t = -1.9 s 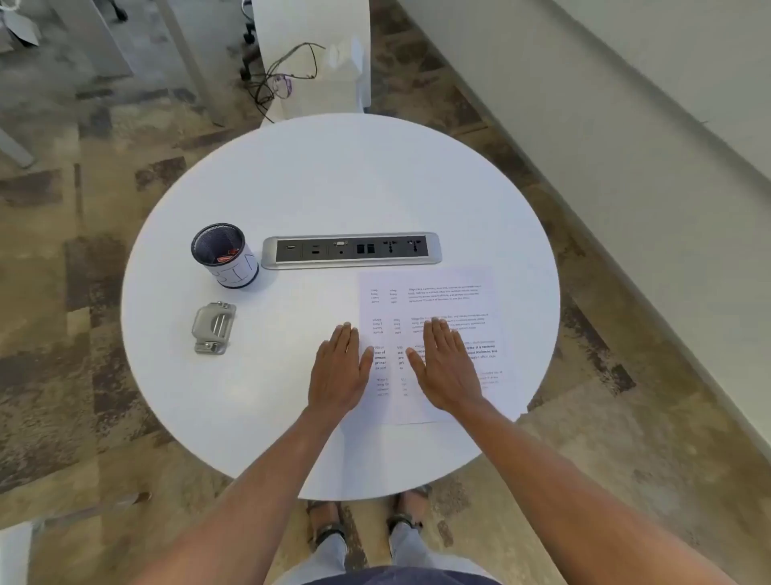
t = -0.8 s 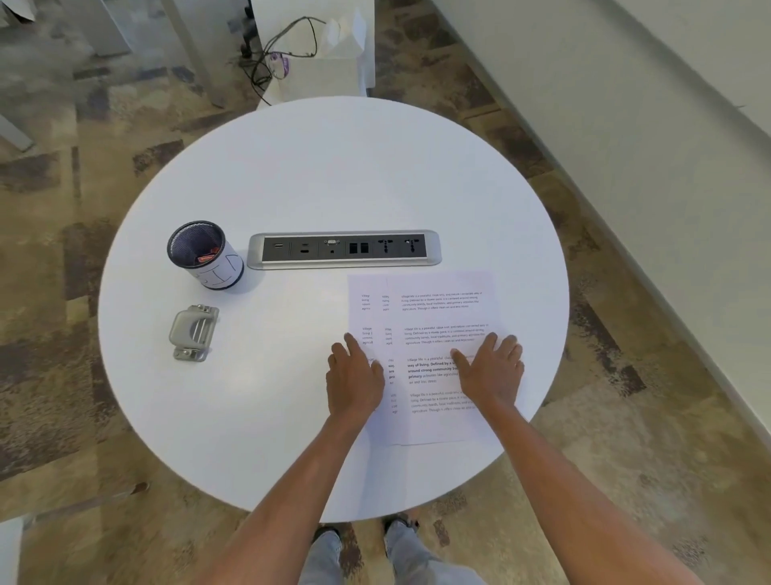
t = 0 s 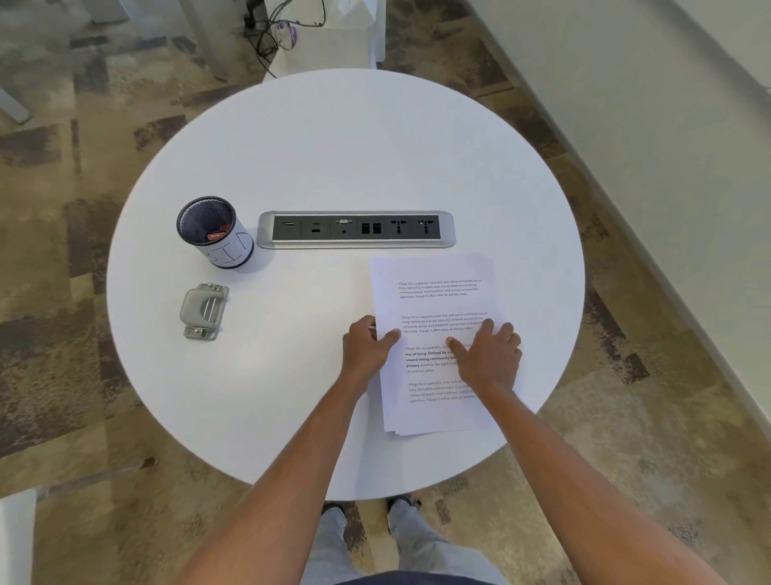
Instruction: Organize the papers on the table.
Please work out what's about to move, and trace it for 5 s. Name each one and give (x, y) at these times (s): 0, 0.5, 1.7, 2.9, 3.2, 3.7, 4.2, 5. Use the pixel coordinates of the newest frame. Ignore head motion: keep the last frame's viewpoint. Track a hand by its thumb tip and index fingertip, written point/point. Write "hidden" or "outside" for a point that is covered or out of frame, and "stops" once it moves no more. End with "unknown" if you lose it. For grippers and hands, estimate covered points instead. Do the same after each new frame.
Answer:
stack of printed white papers: (440, 340) (444, 325) (448, 264) (417, 293) (425, 292) (432, 268) (434, 291) (434, 281)
left hand: (398, 331)/(389, 329) (402, 319)/(404, 313) (401, 273)/(402, 266) (402, 257)/(405, 269) (351, 269)/(321, 223) (359, 295)/(361, 278) (357, 304)/(356, 288) (357, 296)/(358, 286)
right hand: (451, 337)/(489, 329) (473, 315)/(504, 307) (487, 281)/(478, 265) (495, 284)/(496, 290) (500, 284)/(497, 288) (500, 279)/(499, 261) (495, 301)/(496, 283) (494, 292)/(498, 269)

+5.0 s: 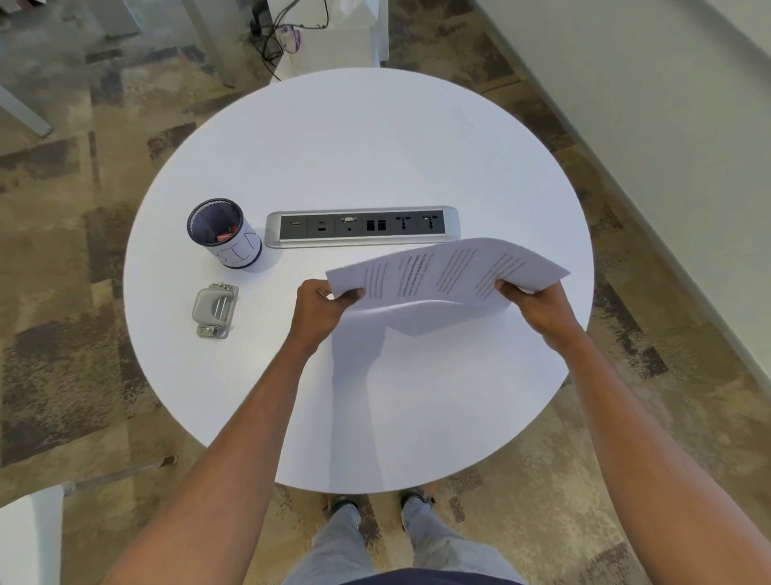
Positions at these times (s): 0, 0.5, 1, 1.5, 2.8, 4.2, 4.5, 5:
stack of printed white papers: (437, 274) (425, 266) (438, 269) (436, 244) (438, 262) (428, 284) (434, 272) (434, 275)
left hand: (362, 291)/(362, 280) (354, 266)/(355, 268) (393, 221)/(396, 218) (385, 296)/(386, 276) (378, 286)/(377, 272) (375, 241)/(363, 213) (359, 285)/(357, 266) (352, 283)/(352, 276)
right hand: (499, 283)/(502, 260) (488, 301)/(489, 284) (482, 274)/(478, 258) (471, 271)/(472, 241) (474, 281)/(476, 267) (496, 279)/(492, 258) (499, 272)/(500, 250) (498, 280)/(498, 259)

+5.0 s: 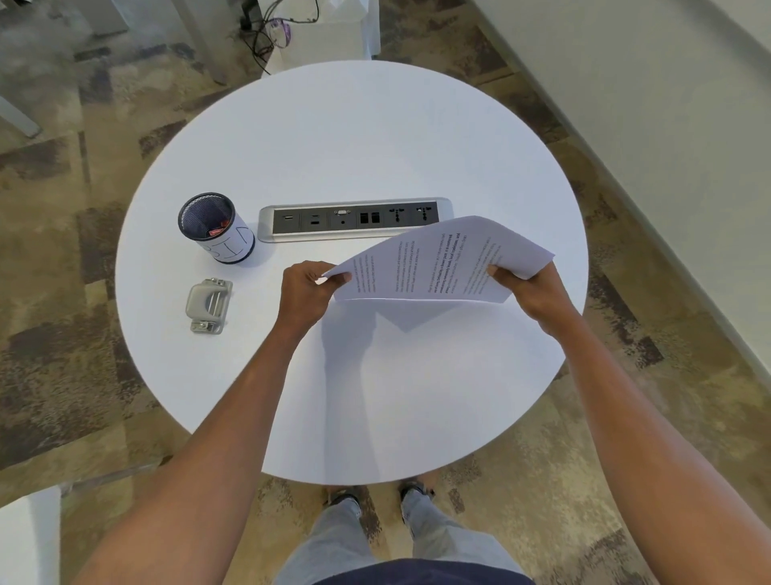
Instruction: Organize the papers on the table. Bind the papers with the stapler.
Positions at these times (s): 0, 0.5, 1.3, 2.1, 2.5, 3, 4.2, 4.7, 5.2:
stack of printed white papers: (428, 265) (427, 268) (417, 244) (402, 331) (405, 325) (395, 333) (387, 341) stops
left hand: (346, 275)/(346, 268) (347, 276)/(347, 265) (339, 220)/(342, 220) (369, 264)/(368, 265) (338, 247)/(327, 248) (330, 322)/(332, 319) (318, 331)/(324, 334) (166, 285)/(166, 291) (191, 295)/(198, 308)
right hand: (492, 270)/(492, 248) (490, 270)/(491, 247) (477, 282)/(481, 264) (439, 305)/(433, 308) (438, 310)/(434, 311) (426, 318)/(423, 314) (420, 327)/(420, 325) stops

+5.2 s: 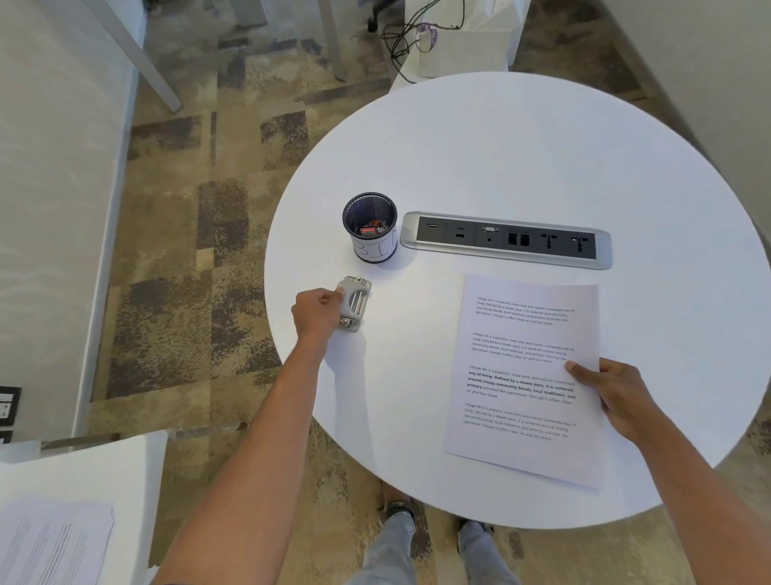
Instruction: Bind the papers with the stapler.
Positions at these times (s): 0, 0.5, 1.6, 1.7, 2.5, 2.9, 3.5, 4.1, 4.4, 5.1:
stack of printed white papers: (528, 376) (528, 375) (535, 376) (533, 374) (518, 369) stops
gray metal hole punch: (351, 303) (409, 328) (447, 335) stops
left hand: (340, 289)/(343, 303) (397, 314)/(396, 334) (440, 328)/(430, 334) stops
right hand: (566, 368)/(563, 365) (567, 369)/(562, 364) (574, 375)/(571, 370) (572, 374)/(569, 368) (557, 370)/(553, 364) (555, 368)/(553, 363) (555, 365)/(555, 359) (553, 364)/(554, 358) (554, 371)/(555, 361) (547, 368)/(548, 356)

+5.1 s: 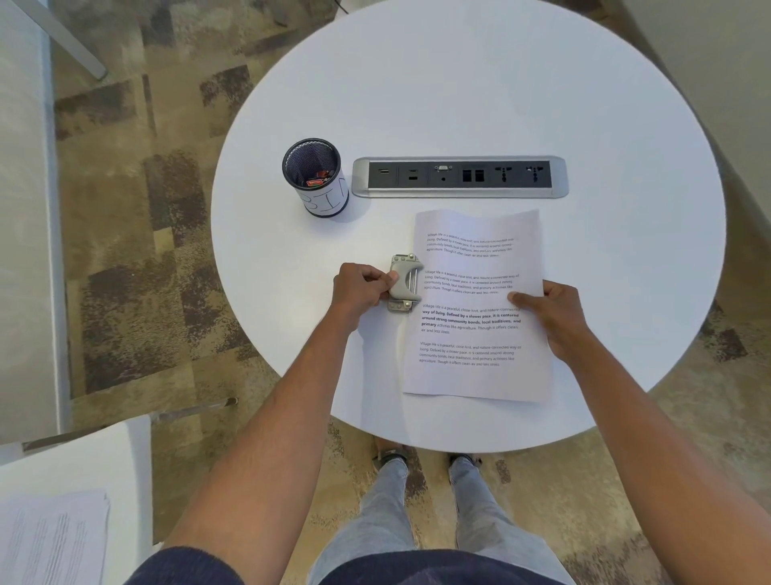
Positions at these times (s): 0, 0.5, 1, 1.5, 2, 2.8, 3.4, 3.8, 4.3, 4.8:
stack of printed white papers: (477, 303) (480, 309) (482, 299) (472, 297) (470, 297) (475, 298) (478, 301) (477, 303) (497, 299) (540, 285)
left hand: (396, 276)/(389, 286) (396, 275)/(388, 286) (396, 276)/(387, 286) (399, 273)/(390, 287) (397, 274)/(390, 285) (402, 277)/(382, 290) (410, 273)/(387, 285) (412, 272)/(397, 284) (402, 276)/(395, 286) (408, 239)/(401, 248)
right hand: (507, 301)/(508, 290) (510, 308)/(511, 295) (514, 306)/(510, 287) (507, 303)/(503, 286) (503, 304)/(499, 287) (502, 304)/(499, 287) (520, 300)/(518, 292) (520, 304)/(518, 297) (540, 300)/(538, 293) (588, 292)/(585, 278)

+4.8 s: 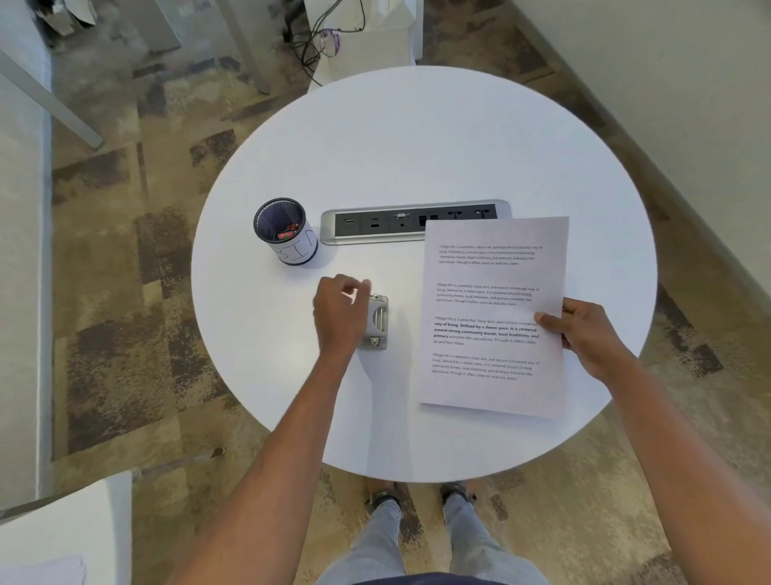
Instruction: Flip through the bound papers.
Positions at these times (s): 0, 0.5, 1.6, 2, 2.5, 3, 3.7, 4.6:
stack of printed white papers: (493, 315) (502, 272) (515, 251) (506, 260) (521, 271) (511, 266) (513, 252) (542, 246)
left hand: (366, 282)/(361, 290) (448, 277)/(448, 261) (459, 252)/(460, 241) (491, 222)/(496, 222) (461, 262)/(448, 227) (432, 274)/(431, 261) (437, 251)/(437, 237) (552, 174)/(548, 132)
right hand: (534, 318)/(531, 306) (553, 282)/(548, 264) (562, 275)/(560, 255) (596, 266)/(628, 199) (595, 266)/(593, 258) (583, 271)/(585, 252) (580, 265)/(583, 249) (580, 258)/(574, 244)

